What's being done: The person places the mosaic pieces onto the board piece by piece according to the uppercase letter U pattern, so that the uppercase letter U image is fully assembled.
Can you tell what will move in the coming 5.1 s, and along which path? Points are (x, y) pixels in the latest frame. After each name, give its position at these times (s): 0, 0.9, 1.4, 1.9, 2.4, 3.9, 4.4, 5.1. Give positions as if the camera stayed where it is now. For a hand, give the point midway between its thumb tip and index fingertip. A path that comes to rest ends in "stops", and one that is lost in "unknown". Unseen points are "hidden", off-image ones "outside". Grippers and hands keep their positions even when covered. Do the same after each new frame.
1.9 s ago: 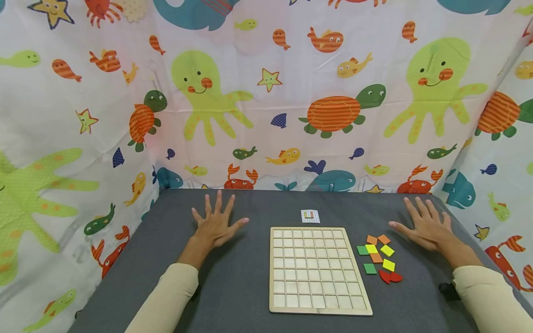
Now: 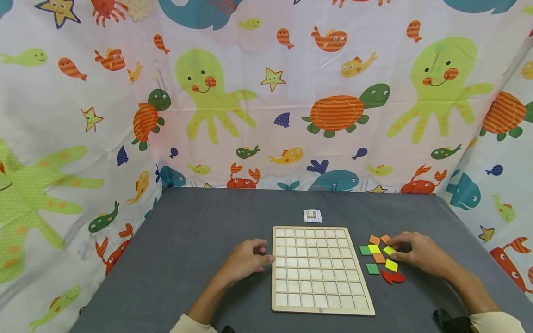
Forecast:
yellow square tile: (389, 251) (386, 249) (359, 242) (334, 241) (315, 240) (290, 241) stops
left hand: (274, 248) (277, 256) (277, 261) stops
right hand: (387, 250) (384, 248) (358, 243) (334, 240) (316, 239) (292, 240) (292, 240) (314, 238)

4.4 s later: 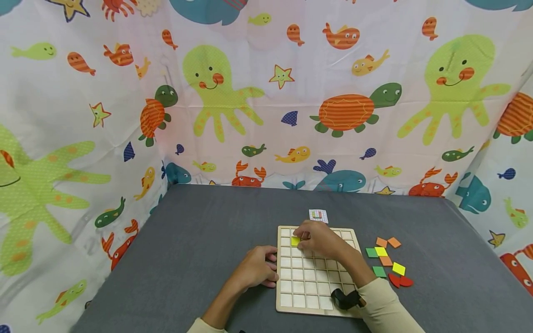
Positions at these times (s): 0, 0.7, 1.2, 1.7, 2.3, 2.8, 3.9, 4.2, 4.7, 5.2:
yellow square tile: (399, 269) (399, 269) (399, 269) (399, 269) (399, 269) (398, 265) (397, 262) (388, 258) (368, 252) (348, 248)
right hand: (298, 240) (320, 239) (342, 243) (363, 248) (384, 255) (390, 258) (394, 260) (386, 257) (365, 253) (346, 249)

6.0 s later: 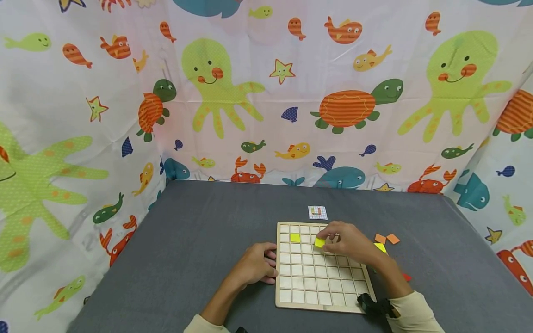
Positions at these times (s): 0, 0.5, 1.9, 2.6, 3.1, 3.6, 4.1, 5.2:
yellow square tile: (319, 242) (307, 246) (296, 247) stops
right hand: (321, 242) (307, 244) (298, 244) (308, 242) (331, 241) (351, 244) (365, 245) (383, 248)

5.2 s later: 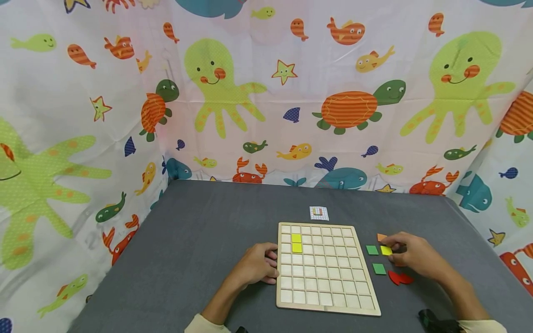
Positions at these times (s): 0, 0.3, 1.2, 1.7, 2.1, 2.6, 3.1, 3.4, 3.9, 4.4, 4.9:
yellow square tile: (386, 251) (386, 251) (370, 246) (349, 244) (332, 245) (317, 248) (303, 252) (300, 254) (299, 257) stops
right hand: (384, 249) (386, 250) (369, 247) (348, 245) (332, 245) (317, 248) (305, 251) (301, 254) stops

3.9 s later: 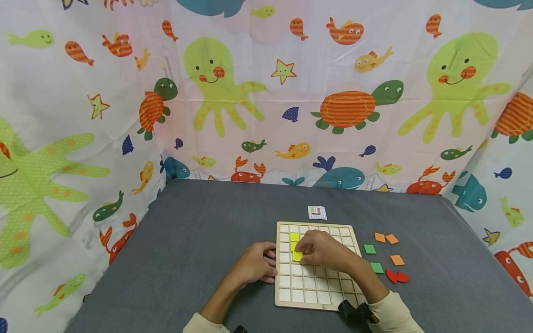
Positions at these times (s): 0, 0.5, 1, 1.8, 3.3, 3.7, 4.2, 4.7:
red quarter-circle tile: (391, 276) (391, 276) (391, 276) hidden (391, 274) (391, 275) (390, 274) (368, 267)
right hand: (299, 256) (297, 256) (300, 256) (337, 251) (385, 272) (387, 273) (385, 272) (364, 267)

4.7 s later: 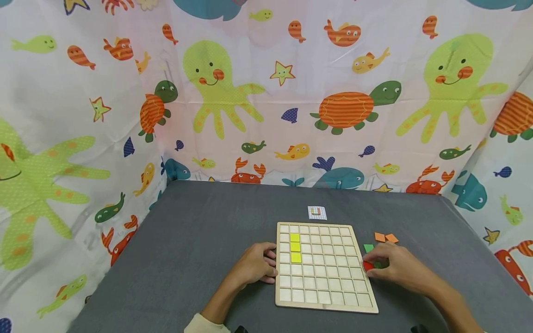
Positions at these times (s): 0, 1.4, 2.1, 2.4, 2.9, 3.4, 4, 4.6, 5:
red quarter-circle tile: (368, 266) (311, 267) (297, 269) stops
right hand: (363, 267) (308, 267) (296, 270) (297, 269) (298, 268) (314, 263) (346, 262) (368, 265) (374, 268)

